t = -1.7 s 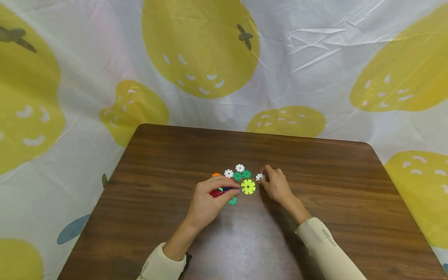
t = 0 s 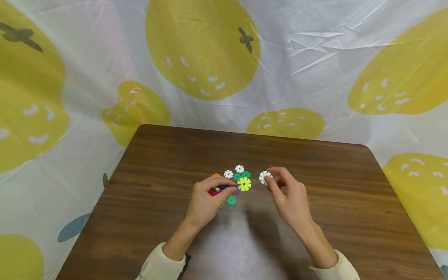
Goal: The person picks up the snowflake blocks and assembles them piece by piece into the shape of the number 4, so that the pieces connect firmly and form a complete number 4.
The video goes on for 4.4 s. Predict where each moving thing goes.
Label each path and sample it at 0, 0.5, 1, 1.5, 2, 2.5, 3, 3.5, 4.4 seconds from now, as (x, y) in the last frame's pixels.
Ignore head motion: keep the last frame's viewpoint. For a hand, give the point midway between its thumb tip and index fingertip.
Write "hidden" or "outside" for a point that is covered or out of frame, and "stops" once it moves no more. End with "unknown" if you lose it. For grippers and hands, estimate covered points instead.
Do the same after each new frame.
white snowflake block: (265, 177) (263, 177) (258, 182) (256, 182) (254, 181) (251, 180) (250, 182) stops
right hand: (266, 174) (266, 175) (260, 181) (258, 182) (256, 180) (253, 180) (252, 179) (270, 166) (266, 179)

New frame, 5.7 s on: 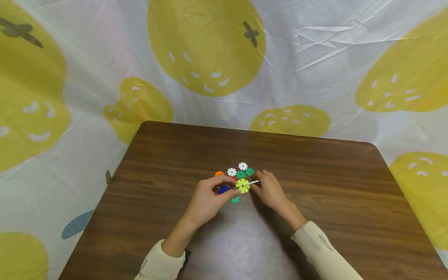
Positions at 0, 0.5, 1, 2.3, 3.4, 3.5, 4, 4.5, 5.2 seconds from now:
brown snowflake block: hidden hidden hidden (258, 187) (265, 181) (265, 181) (266, 178) stops
right hand: (252, 180) (252, 177) (253, 178) (261, 183) (268, 178) (268, 178) (271, 176) (270, 175) (267, 173)

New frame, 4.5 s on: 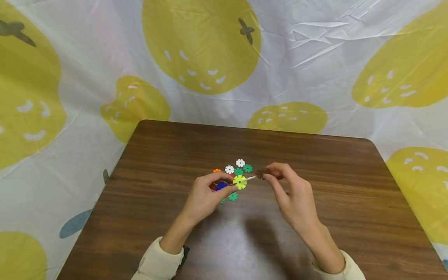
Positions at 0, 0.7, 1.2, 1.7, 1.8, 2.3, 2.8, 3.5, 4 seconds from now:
chain of pink, blue, brown and yellow snowflake blocks: (223, 187) (223, 186) (223, 185) (222, 185) (221, 185) (221, 185) (221, 186) (225, 182) (226, 174)
brown snowflake block: (261, 173) (260, 174) (260, 175) (258, 176) (258, 176) (257, 175) (257, 177) (261, 184) (262, 184)
left hand: (238, 183) (238, 182) (239, 182) (238, 181) (238, 181) (239, 181) (237, 183) (227, 167) (204, 160)
right hand: (267, 172) (264, 170) (262, 172) (261, 172) (260, 173) (260, 172) (259, 174) (262, 180) (264, 178)

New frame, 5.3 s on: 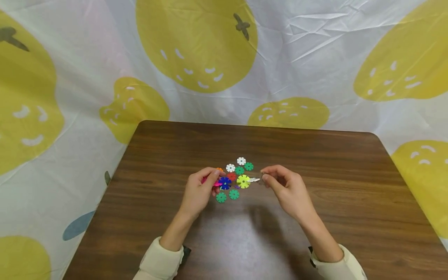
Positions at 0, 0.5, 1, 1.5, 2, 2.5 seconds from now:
chain of pink, blue, brown and yellow snowflake blocks: (225, 184) (226, 190) (226, 191) (225, 203) (228, 209) (220, 202)
white snowflake block: (254, 180) (254, 178) (254, 178) (247, 185) (244, 186) (232, 176)
brown snowflake block: (262, 178) (262, 175) (262, 175) (253, 179) (250, 178) (236, 168)
left hand: (225, 172) (231, 177) (231, 177) (240, 187) (240, 191) (231, 183)
right hand: (263, 173) (262, 170) (262, 170) (253, 174) (252, 172) (274, 150)

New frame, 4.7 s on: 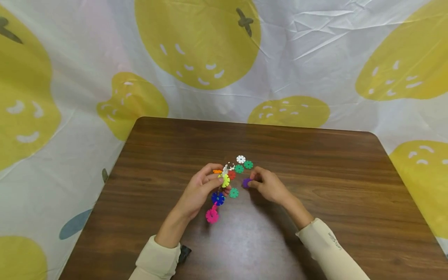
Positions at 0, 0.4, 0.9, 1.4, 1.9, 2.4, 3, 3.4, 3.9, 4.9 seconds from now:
chain of pink, blue, brown and yellow snowflake blocks: (218, 198) (215, 200) (217, 202) (220, 189) (221, 189) (221, 189) (220, 189) (219, 189) (220, 204) (201, 155)
white snowflake block: (225, 171) (228, 175) (233, 178) (238, 180) (239, 180) (239, 180) (239, 180) (238, 181) (245, 187) (225, 171)
brown snowflake block: (228, 165) (233, 167) (241, 175) (247, 177) (249, 177) (249, 177) (248, 177) (246, 180) (253, 184) (234, 178)
purple snowflake block: (247, 183) (255, 179) (263, 165) (264, 164) (261, 169) (257, 170) (255, 172) (254, 177) (261, 180) (243, 181)
left hand: (227, 173) (230, 172) (238, 178) (243, 180) (245, 180) (245, 180) (245, 180) (242, 180) (222, 165) (239, 179)
right hand: (251, 179) (259, 176) (266, 162) (266, 162) (263, 167) (259, 169) (258, 171) (258, 175) (263, 178) (247, 178)

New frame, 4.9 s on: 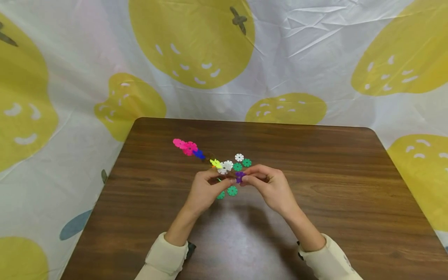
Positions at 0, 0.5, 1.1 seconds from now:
right hand: (244, 175) (246, 173) (269, 161)

